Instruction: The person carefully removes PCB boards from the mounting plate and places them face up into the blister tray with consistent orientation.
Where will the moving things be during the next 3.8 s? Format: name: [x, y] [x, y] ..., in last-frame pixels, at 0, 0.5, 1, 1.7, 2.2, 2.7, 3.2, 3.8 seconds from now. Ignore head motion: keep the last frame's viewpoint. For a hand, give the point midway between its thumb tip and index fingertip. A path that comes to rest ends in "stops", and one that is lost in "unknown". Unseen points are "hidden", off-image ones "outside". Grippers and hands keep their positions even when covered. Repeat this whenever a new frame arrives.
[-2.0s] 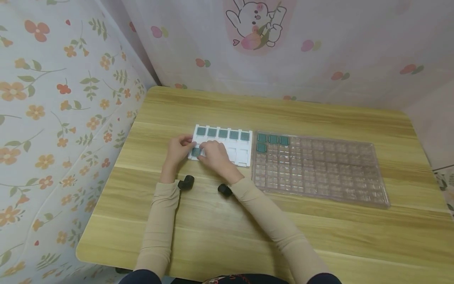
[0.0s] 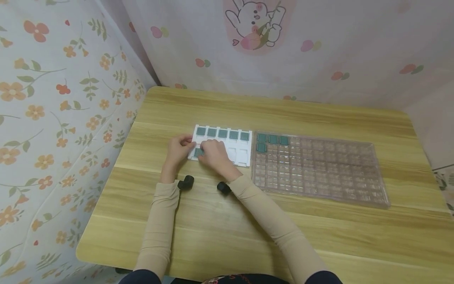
small green PCB board: [199, 152] [206, 151] [212, 151] [225, 147] [231, 146] [235, 146] [243, 146] [252, 145]
right hand: [203, 154] [211, 154] [216, 151] [228, 148] [234, 146] [239, 146] [247, 146] [255, 147]

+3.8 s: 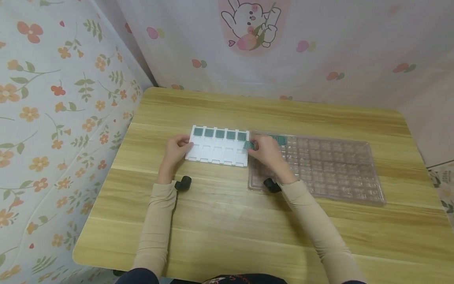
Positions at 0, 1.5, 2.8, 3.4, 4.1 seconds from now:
small green PCB board: [249, 145] [269, 146] stops
right hand: [252, 147] [274, 147] [274, 149] [274, 149] [271, 145]

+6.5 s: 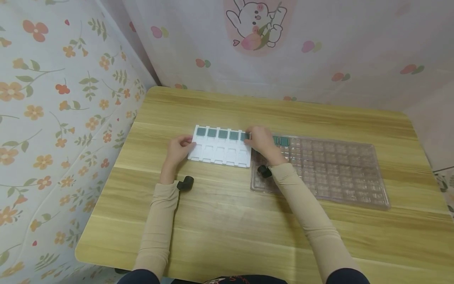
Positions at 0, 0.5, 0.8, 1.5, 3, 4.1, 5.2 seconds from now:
small green PCB board: [245, 136] [245, 137] [245, 137] [246, 136] [265, 145] [283, 149] [284, 150]
right hand: [248, 137] [248, 137] [248, 137] [249, 137] [269, 147] [287, 151] [289, 152]

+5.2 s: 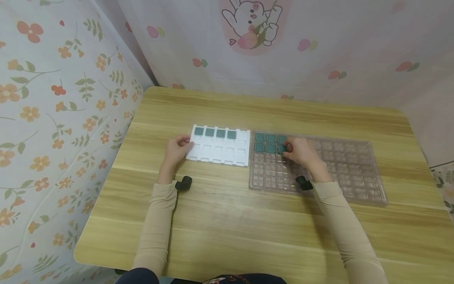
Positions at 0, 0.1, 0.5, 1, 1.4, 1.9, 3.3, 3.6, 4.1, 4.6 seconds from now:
right hand: [287, 150] [287, 150] [287, 150] [287, 150] [283, 148] [275, 146] [248, 138] [244, 137] [240, 136] [235, 134]

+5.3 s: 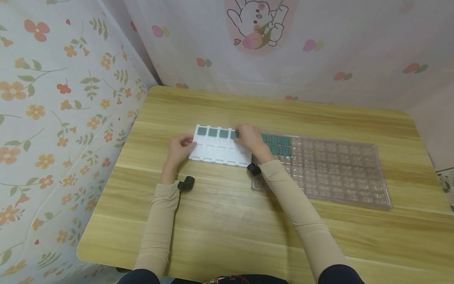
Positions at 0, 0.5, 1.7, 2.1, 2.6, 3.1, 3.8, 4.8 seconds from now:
small green PCB board: [235, 135] [235, 135] [241, 136] [245, 139] [250, 142] [257, 149] [263, 156] [263, 157]
right hand: [237, 135] [238, 134] [245, 136] [248, 139] [253, 143] [260, 150] [265, 157] [265, 158]

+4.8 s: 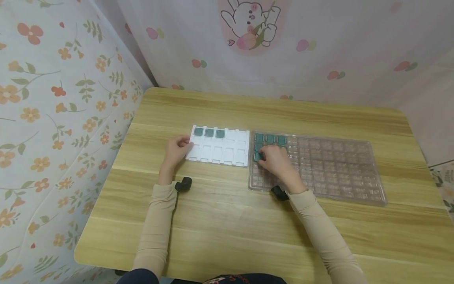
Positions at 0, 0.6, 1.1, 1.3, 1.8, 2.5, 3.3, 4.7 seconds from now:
right hand: [261, 158] [261, 157] [261, 157] [260, 155] [256, 149] [244, 140] [234, 135] [226, 135]

